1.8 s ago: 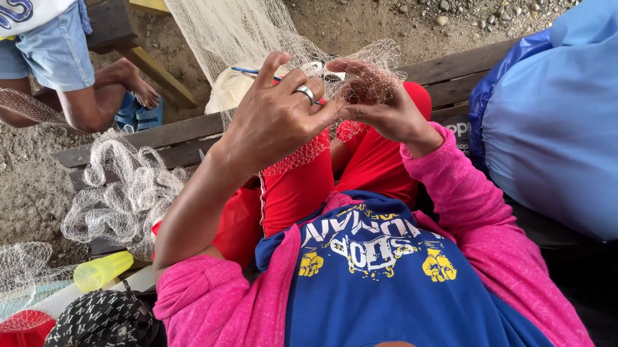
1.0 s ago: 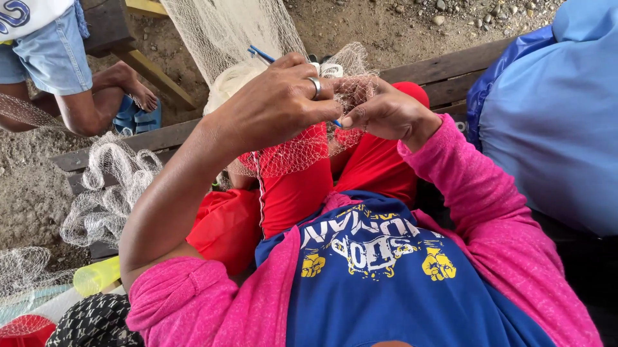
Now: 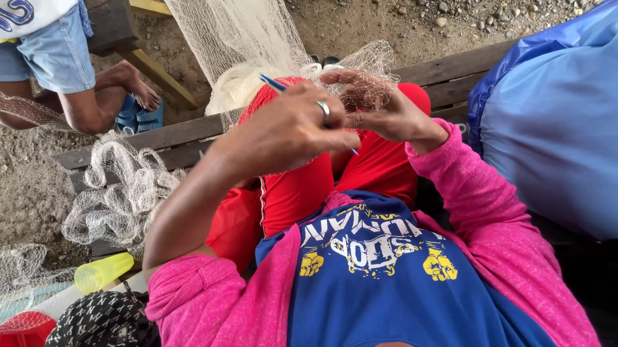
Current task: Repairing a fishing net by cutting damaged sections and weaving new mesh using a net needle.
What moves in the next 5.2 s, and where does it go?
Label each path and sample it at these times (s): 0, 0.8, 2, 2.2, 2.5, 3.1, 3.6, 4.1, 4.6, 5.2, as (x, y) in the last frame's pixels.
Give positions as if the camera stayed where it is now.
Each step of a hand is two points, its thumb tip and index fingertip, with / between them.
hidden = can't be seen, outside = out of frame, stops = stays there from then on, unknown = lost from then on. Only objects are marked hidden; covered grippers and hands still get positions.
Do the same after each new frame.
blue net needle: (307, 112) hidden (323, 149) (329, 125) (320, 125) (346, 110) (358, 87) (300, 97) (323, 147) hidden
left hand: (345, 149)/(357, 137) (379, 231)/(388, 232) (323, 157)/(334, 143) (318, 131)/(330, 119) (337, 130)/(333, 118) (342, 118)/(345, 112) (360, 92)/(354, 81) (320, 103)/(348, 101) (352, 168)/(368, 162) (386, 229)/(391, 228)
right hand: (342, 122)/(324, 79) (342, 118)/(335, 75) (351, 125)/(349, 83) (351, 119)/(353, 78) (350, 117)/(356, 75) (347, 115)/(366, 64) (333, 110)/(367, 68) (354, 104)/(334, 71) (345, 119)/(333, 78) (336, 133)/(332, 89)

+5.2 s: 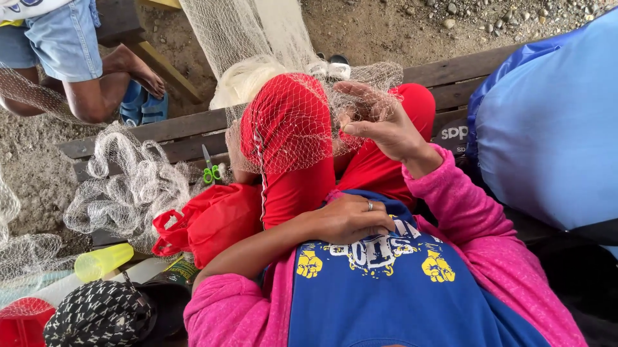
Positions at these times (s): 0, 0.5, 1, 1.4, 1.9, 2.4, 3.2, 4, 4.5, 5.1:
blue net needle: hidden hidden (339, 119) (340, 115) (342, 117) (345, 102) (295, 100) (284, 107) (282, 107) (329, 146)
left hand: (387, 230)/(392, 229) (387, 209)/(405, 210) (334, 125)/(339, 116) (333, 123)/(338, 113) (337, 122)/(342, 116) (343, 106)/(343, 95) (320, 102)/(330, 98) (326, 118)/(335, 106) (317, 103)/(322, 109) (367, 179)/(374, 183)
right hand: (340, 132)/(338, 87) (347, 117)/(350, 73) (355, 112)/(355, 72) (358, 114)/(357, 74) (352, 114)/(355, 62) (344, 111)/(359, 80) (356, 103)/(346, 64) (354, 113)/(352, 72) (349, 118)/(342, 77) (341, 128)/(335, 82)

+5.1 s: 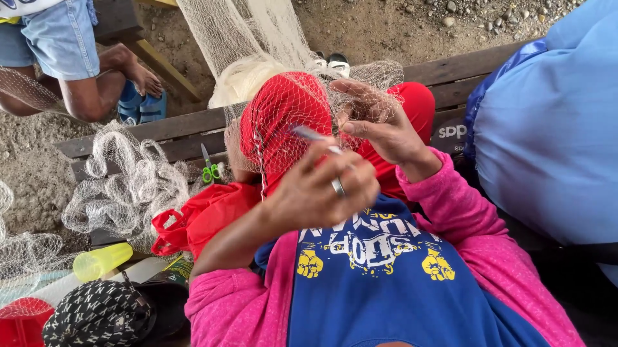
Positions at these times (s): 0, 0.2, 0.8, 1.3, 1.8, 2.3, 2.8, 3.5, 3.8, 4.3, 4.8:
blue net needle: (328, 146) (376, 242) hidden hidden (454, 248) (338, 98) (296, 86) (321, 104) (363, 141) (359, 136) (355, 131)
left hand: (367, 179)/(374, 183) (393, 246)/(401, 255) (385, 230)/(397, 231) (406, 254)/(423, 258) (449, 238)/(466, 246) (379, 89)/(395, 87) (337, 89)/(338, 96) (345, 115)/(358, 115) (392, 190)/(397, 188) (409, 241)/(416, 245) (410, 240)/(422, 240)
right hand: (340, 128)/(335, 81) (342, 123)/(337, 78) (337, 131)/(329, 99) (342, 119)/(347, 76) (352, 109)/(363, 68) (352, 111)/(359, 85) (363, 101)/(362, 70) (358, 111)/(354, 68) (350, 117)/(345, 82) (353, 114)/(349, 71) (353, 106)/(358, 70)

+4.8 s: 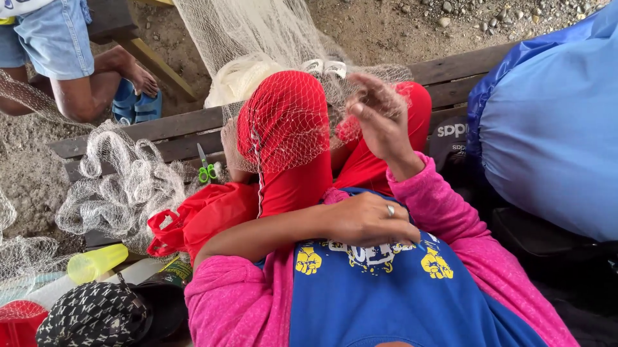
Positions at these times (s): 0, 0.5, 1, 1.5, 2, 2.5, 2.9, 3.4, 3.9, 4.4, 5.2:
blue net needle: (353, 131) (349, 126) (322, 58) (324, 65) (326, 66) (346, 89) (414, 149) (429, 177) (426, 175) (434, 179) (444, 186)
white fishing net: (292, 58) (300, 56) (311, 25) (311, 24) (306, 23) (297, 43) (304, 52) (305, 52) (308, 52) (302, 53) (312, 51)
left hand: (408, 240)/(420, 240) (331, 122)/(347, 116) (338, 65)/(348, 56) (336, 64)/(357, 79) (338, 66)/(358, 76) (356, 94)/(383, 98) (427, 181)/(436, 192) (452, 192)/(458, 204) (439, 179)/(455, 192) (448, 182)/(468, 187) (467, 201)/(476, 209)
right hand: (351, 106)/(356, 71) (383, 77)/(390, 67) (384, 84)/(392, 76) (378, 87)/(387, 81) (376, 98)/(381, 79) (366, 97)/(371, 100) (399, 72)/(384, 63) (400, 71)/(396, 73) (415, 68)/(410, 68) (384, 81)/(368, 72) (401, 73)/(398, 77)

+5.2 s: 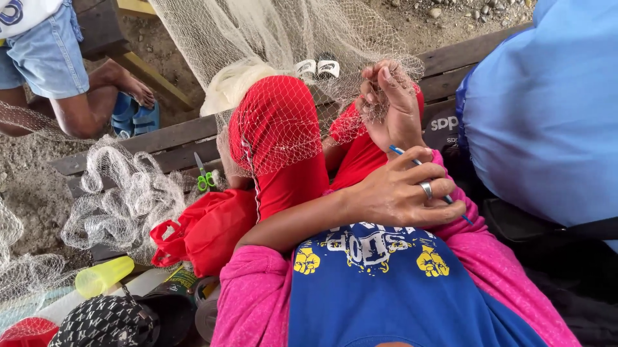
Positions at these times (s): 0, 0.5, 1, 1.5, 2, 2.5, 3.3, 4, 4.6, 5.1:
blue net needle: (432, 183) (441, 183) (483, 194) (497, 175) (424, 117) (321, 121) (347, 115) (379, 192) (394, 190) (375, 199)
white fishing net: (292, 56) (290, 60) (287, 62) (288, 62) (289, 60) (286, 59) (285, 59) (279, 61) stops
left hand: (455, 197)/(464, 205) (475, 200)/(481, 203) (522, 216)/(529, 199) (521, 183)/(557, 172) (438, 113)/(449, 104) (317, 127)/(325, 115) (339, 122)/(351, 111) (404, 220)/(412, 221) (418, 220)/(433, 222) (382, 218)/(398, 209)
right hand: (382, 72)/(380, 75) (376, 85)/(375, 84) (379, 105)/(378, 102) (374, 115)/(377, 106) (368, 112)/(375, 100) (362, 112)/(355, 97) (347, 119)/(353, 86) (353, 124)/(345, 87) (350, 113)/(343, 84) (354, 89)/(357, 63)

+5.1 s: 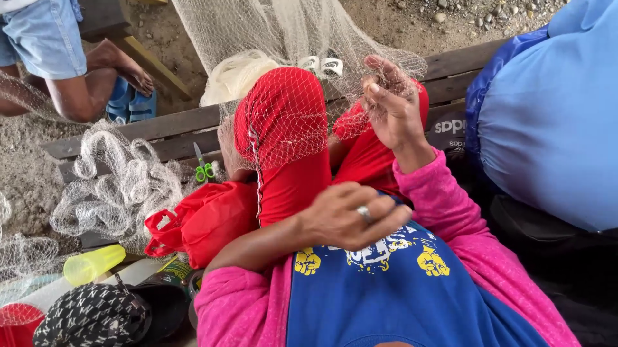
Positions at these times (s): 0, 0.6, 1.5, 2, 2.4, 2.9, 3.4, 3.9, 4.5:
blue net needle: (386, 198) (439, 224) (460, 193) (466, 185) (340, 84) (347, 84) (361, 100) (304, 70) (340, 97)
white fishing net: (294, 54) (291, 56) (305, 51) (307, 51) (302, 48) (305, 46) (300, 51) (302, 36) (305, 40)
left hand: (393, 217)/(410, 208) (441, 218)/(444, 217) (476, 195)/(490, 192) (470, 188)/(484, 183) (344, 79)/(361, 69) (357, 89)/(370, 86) (381, 106)/(390, 100) (282, 67)/(296, 62) (326, 104)/(336, 86)
right hand: (367, 87)/(371, 62) (379, 101)/(380, 66) (409, 74)/(420, 57) (402, 87)/(409, 74) (406, 84)/(409, 80) (401, 89)/(404, 85) (382, 94)/(384, 89) (370, 100)/(379, 90) (375, 94)/(388, 73)

